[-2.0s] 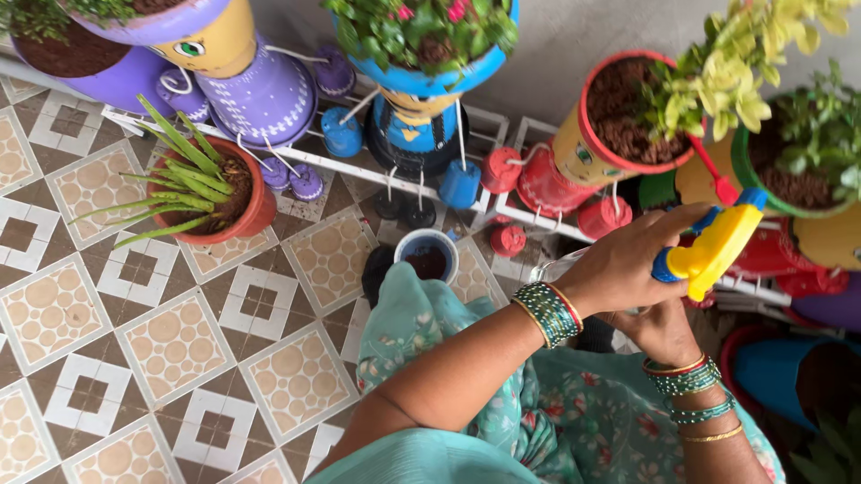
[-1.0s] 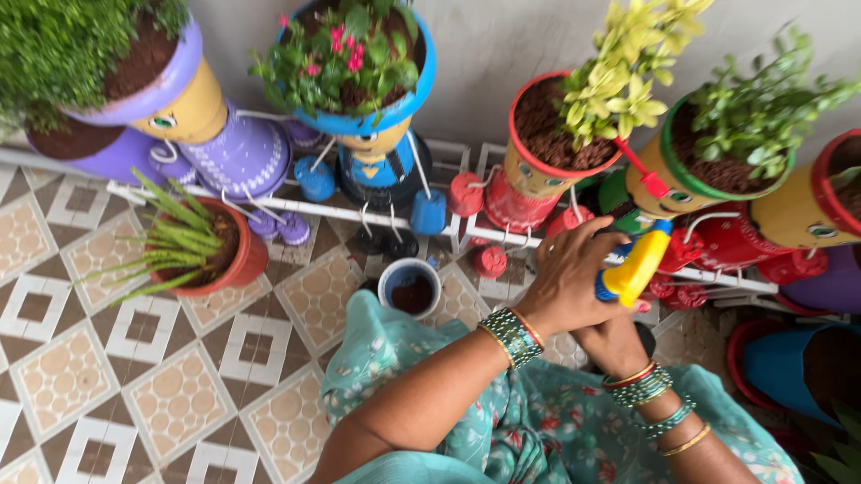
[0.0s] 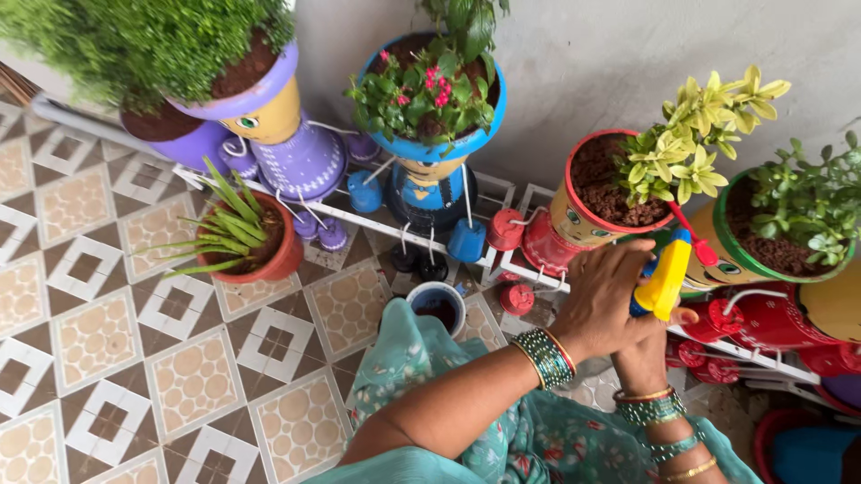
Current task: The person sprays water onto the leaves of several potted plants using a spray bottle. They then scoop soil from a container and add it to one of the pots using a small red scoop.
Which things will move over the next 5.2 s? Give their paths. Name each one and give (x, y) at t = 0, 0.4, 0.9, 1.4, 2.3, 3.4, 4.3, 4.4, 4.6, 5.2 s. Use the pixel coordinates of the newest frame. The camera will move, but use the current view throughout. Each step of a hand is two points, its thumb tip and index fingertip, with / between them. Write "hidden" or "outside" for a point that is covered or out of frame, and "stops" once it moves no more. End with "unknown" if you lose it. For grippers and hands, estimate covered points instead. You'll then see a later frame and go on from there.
clear spray bottle with yellow and blue trigger head: (643, 298) (639, 296) (649, 291) (689, 306) (746, 290) (647, 260) (640, 251) (643, 248) stops
left hand: (662, 321)/(651, 256) (663, 311)/(644, 244) (679, 306)/(654, 240) (699, 311)/(663, 256) (707, 308)/(690, 239) (617, 231)/(631, 223) (641, 245)/(625, 228) (649, 249)/(630, 228) (667, 265)/(641, 223) (672, 266)/(642, 223)
right hand: (600, 308)/(629, 276) (599, 296)/(627, 264) (606, 302)/(627, 266) (604, 312)/(617, 294) (621, 301)/(663, 265) (604, 277)/(612, 268) (612, 263)/(619, 267) (616, 263)/(626, 260) (616, 267)/(630, 253) (619, 266)/(637, 249)

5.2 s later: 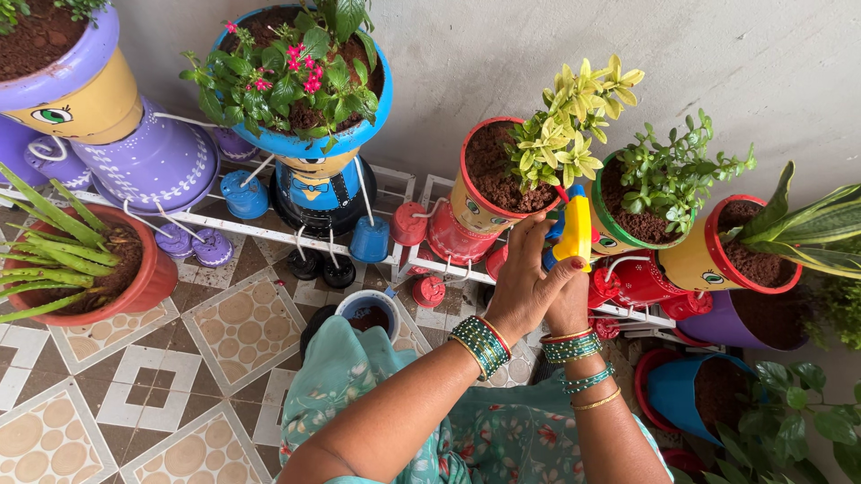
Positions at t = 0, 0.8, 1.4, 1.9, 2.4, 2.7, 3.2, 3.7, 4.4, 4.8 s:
clear spray bottle with yellow and blue trigger head: (562, 255) (562, 253) (561, 259) (570, 281) (527, 313) (511, 341) (500, 356) stops
blue plastic mug with white rim, holding soil: (367, 316) (367, 316) (367, 316) (367, 316) (367, 316) (367, 316) (367, 316) (367, 316) (432, 274) (467, 273)
left hand: (580, 263)/(550, 220) (580, 265)/(551, 221) (580, 269)/(549, 221) (568, 270)/(562, 234) (434, 241)/(417, 221) (404, 238)/(380, 221) (417, 244)/(401, 219) (416, 244)/(406, 222) (426, 243)/(422, 227) (447, 259)/(435, 211)
right hand: (532, 260)/(546, 243) (531, 262)/(546, 242) (526, 260)/(554, 231) (532, 274)/(555, 243) (510, 298)/(531, 288) (506, 324)/(533, 316) (440, 370)/(453, 368) (400, 316)/(403, 318) (477, 288)/(469, 286) (518, 291)/(516, 294)

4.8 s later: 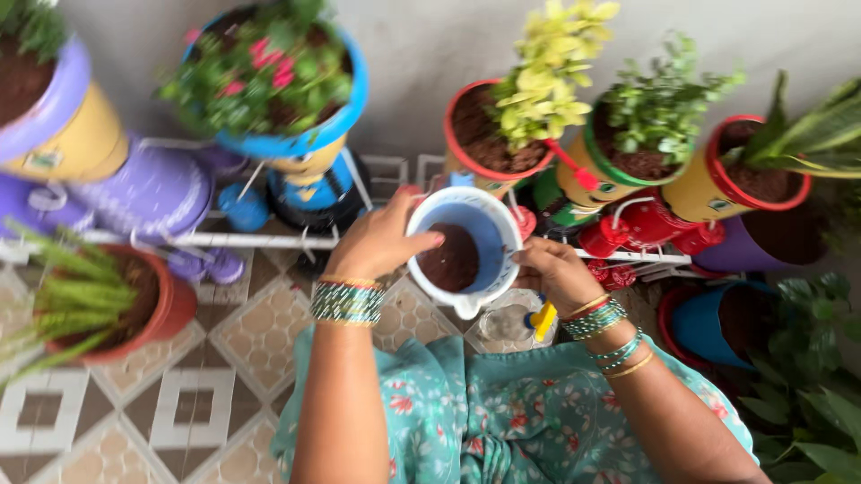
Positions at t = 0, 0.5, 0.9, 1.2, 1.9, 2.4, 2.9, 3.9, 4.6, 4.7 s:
blue plastic mug with white rim, holding soil: (461, 247) (470, 250) (466, 254) (464, 263) (463, 263) (463, 262) (468, 256) (471, 262) (470, 256) (470, 253)
small red scoop: (570, 163) (570, 163) (574, 145) (574, 153) (573, 149) (575, 143) (590, 180) (477, 267) stops
left hand: (440, 237)/(418, 191) (436, 233)/(427, 214) (433, 237)/(423, 215) (432, 245)/(425, 222) (436, 247)/(426, 230) (438, 246)/(425, 230) stops
right hand: (520, 255)/(519, 259) (565, 200)/(588, 165) (589, 176)/(592, 147) (596, 171)/(594, 163) (588, 180)/(582, 163) (593, 176)/(587, 162) (644, 192)/(639, 194) (492, 275)/(493, 268) (505, 272)/(504, 265) (508, 269)/(507, 264)

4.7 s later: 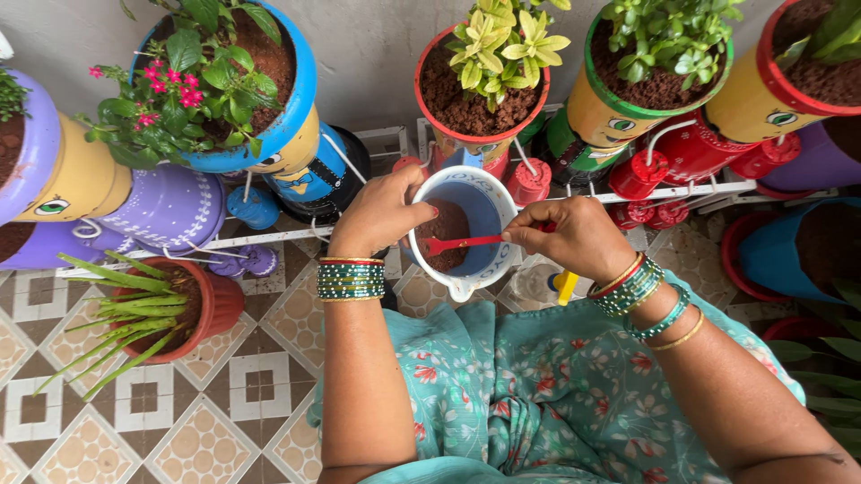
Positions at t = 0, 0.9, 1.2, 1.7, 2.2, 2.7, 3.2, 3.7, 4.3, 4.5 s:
blue plastic mug with white rim, holding soil: (461, 229) (466, 222) (461, 224) (449, 223) (434, 237) (443, 241) (449, 238) (454, 237) (455, 234) (455, 226)
small red scoop: (478, 241) (514, 177) (511, 165) (520, 123) (508, 168) (464, 213) (460, 218) (447, 236) (454, 229) (481, 213)
left hand: (433, 213)/(419, 199) (434, 201)/(417, 195) (430, 200)/(419, 194) (417, 200)/(402, 200) (407, 211)/(394, 200) (422, 217)/(406, 201) (423, 212)/(415, 194) (425, 212)/(420, 193) (427, 208)/(417, 195) (425, 205)/(412, 192)
right hand: (511, 237)/(512, 232) (579, 175)/(574, 177) (578, 167)/(578, 171) (565, 142)/(573, 134) (564, 170)/(560, 166) (498, 229)/(503, 220) (494, 230)/(496, 220) (480, 248)/(481, 238) (485, 239)/(487, 229) (508, 239)/(514, 233)

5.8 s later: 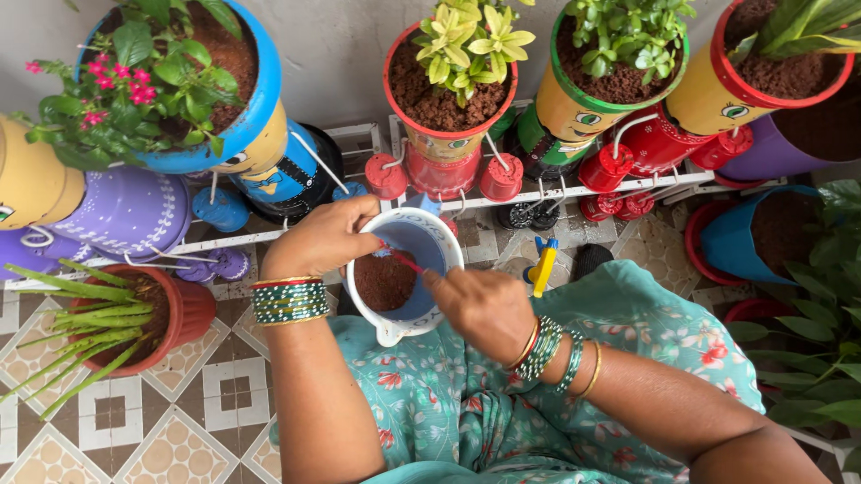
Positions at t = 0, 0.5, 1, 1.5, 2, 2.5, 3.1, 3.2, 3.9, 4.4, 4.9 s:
blue plastic mug with white rim, holding soil: (402, 272) (386, 273) (403, 244) (398, 215) (399, 207) (391, 202) (384, 209) (384, 209) (387, 222) (409, 253) (401, 230)
small red scoop: (406, 261) (381, 282) (434, 249) (458, 216) (464, 203) (480, 148) (480, 137) (482, 140) (430, 193) (408, 243) (414, 239)
left hand: (379, 245)/(378, 231) (365, 247)/(340, 238) (372, 223)/(359, 216) (361, 197)/(356, 197) (360, 192)/(356, 190) (351, 189)/(341, 194) (345, 197)/(330, 204) (345, 198)/(331, 204) (354, 207)/(339, 208) (386, 230)/(372, 217) (371, 209)/(362, 203)
right hand: (449, 300)/(430, 274) (410, 293)/(407, 284) (484, 245)/(476, 240) (515, 223)/(511, 213) (528, 206)/(519, 204) (531, 167)/(524, 162) (513, 163)/(512, 146) (511, 166)/(510, 148) (498, 207)/(492, 194) (441, 258)/(434, 246) (468, 239)/(457, 236)

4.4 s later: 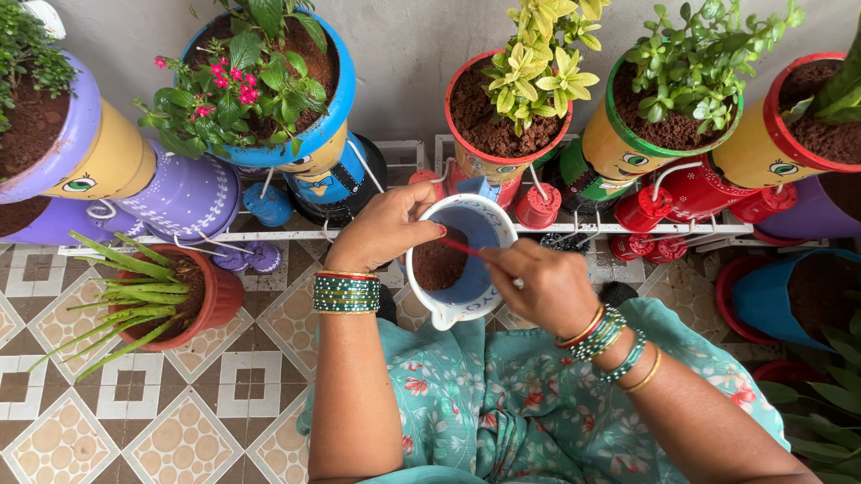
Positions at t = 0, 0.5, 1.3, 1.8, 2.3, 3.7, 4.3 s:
blue plastic mug with white rim, holding soil: (460, 257) (455, 234) (445, 207) (444, 209) stops
small red scoop: (461, 247) (465, 244) (548, 159) (520, 161) (519, 170) (597, 161) (582, 161)
left hand: (441, 233)/(428, 219) (430, 211)/(421, 205) (414, 186)/(397, 194) (414, 188)/(395, 198) (408, 191)/(389, 200) stops
right hand: (491, 265)/(486, 254) (517, 251)/(506, 247) (587, 186)/(584, 174) (563, 192)/(562, 177) (554, 195)/(552, 182) (648, 177)/(639, 176) (632, 175)/(621, 176)

